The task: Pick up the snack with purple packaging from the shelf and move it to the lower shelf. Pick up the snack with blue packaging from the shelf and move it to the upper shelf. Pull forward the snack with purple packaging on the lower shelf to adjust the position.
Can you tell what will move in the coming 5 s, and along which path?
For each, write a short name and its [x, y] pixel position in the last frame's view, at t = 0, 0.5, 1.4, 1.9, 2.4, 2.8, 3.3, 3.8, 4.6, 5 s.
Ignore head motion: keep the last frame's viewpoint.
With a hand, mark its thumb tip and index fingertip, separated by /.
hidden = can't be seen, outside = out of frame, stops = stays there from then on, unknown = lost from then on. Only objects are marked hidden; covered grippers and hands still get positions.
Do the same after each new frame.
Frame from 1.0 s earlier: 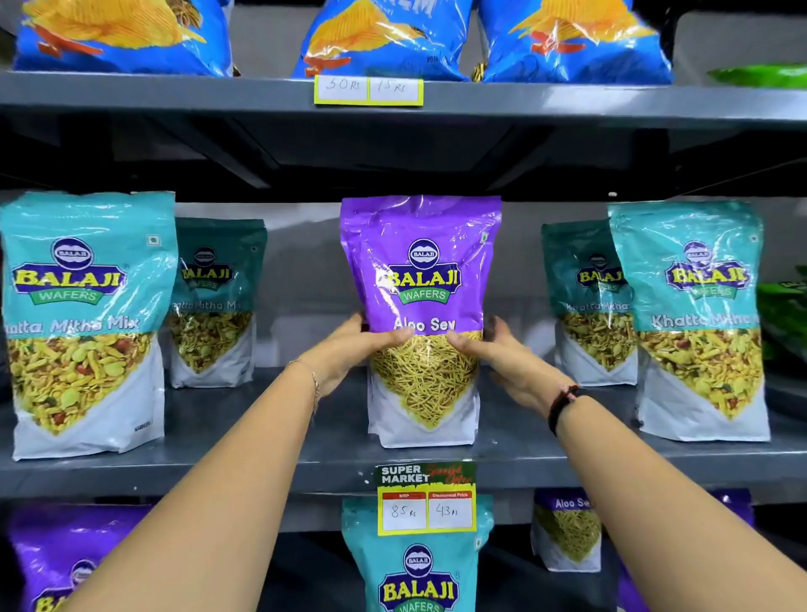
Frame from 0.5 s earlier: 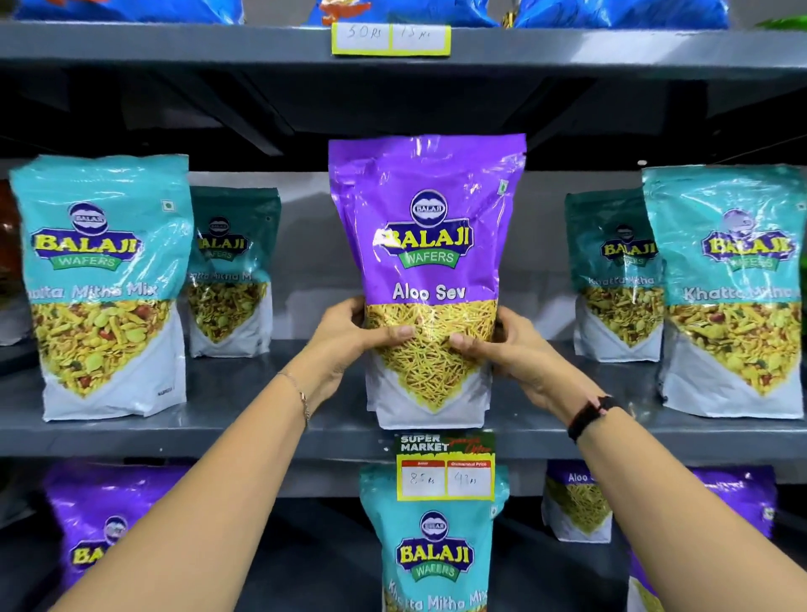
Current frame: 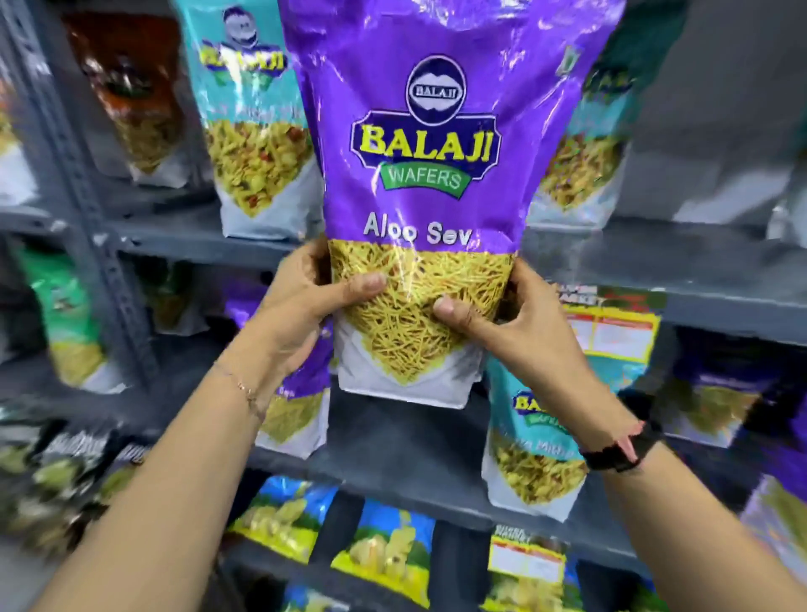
purple Balaji Aloo Sev snack bag: [422, 202] [394, 378] [420, 392] [420, 392] [420, 392] [420, 392] [420, 392] [420, 392] [420, 392] [413, 387]
teal-blue Balaji Khatta Mitha Mix snack bag: [540, 427] [540, 427] [540, 427] [540, 427] [557, 431] [597, 465] [760, 193] [673, 50] [598, 242] [598, 242]
left hand: [391, 292]/[378, 249] [379, 445]/[366, 408] [401, 417]/[371, 384] [524, 471]/[476, 413] [538, 487]/[511, 437] [567, 536]/[536, 459] [706, 347]/[616, 254] [618, 138]/[572, 113] [419, 364]/[411, 334] [398, 454]/[381, 405]
right hand: [425, 311]/[449, 260] [394, 451]/[417, 404] [430, 440]/[467, 396] [569, 462]/[609, 429] [560, 498]/[576, 458] [602, 553]/[629, 502] [768, 350]/[802, 271] [684, 146]/[712, 119] [479, 417]/[481, 380] [424, 471]/[449, 418]

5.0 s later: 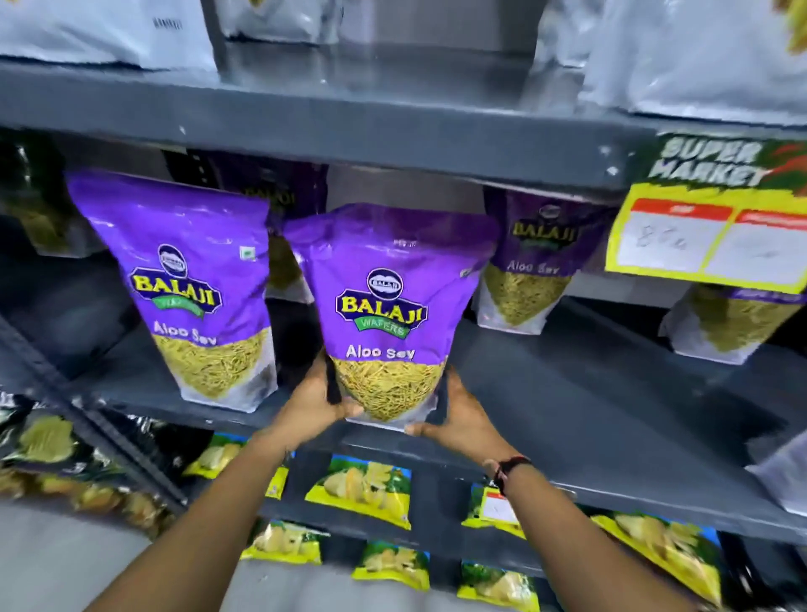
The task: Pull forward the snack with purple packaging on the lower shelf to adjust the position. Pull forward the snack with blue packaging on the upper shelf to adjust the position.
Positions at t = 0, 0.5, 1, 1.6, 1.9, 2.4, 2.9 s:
purple Balaji Aloo Sev snack bag: [385, 322] [464, 329] [552, 360] [554, 360] [635, 398] stops
teal-blue Balaji Khatta Mitha Mix snack bag: [712, 38] [712, 38] [712, 38] [712, 38] [712, 38] [712, 38] outside
left hand: [368, 410]/[343, 345] [435, 421]/[416, 370] [524, 448]/[488, 388] [520, 454]/[489, 382] [526, 355]/[486, 294] outside [754, 55]/outside
right hand: [402, 428]/[432, 358] [473, 422]/[493, 369] [557, 455]/[568, 399] [562, 459]/[584, 389] [711, 374]/[733, 348] outside outside

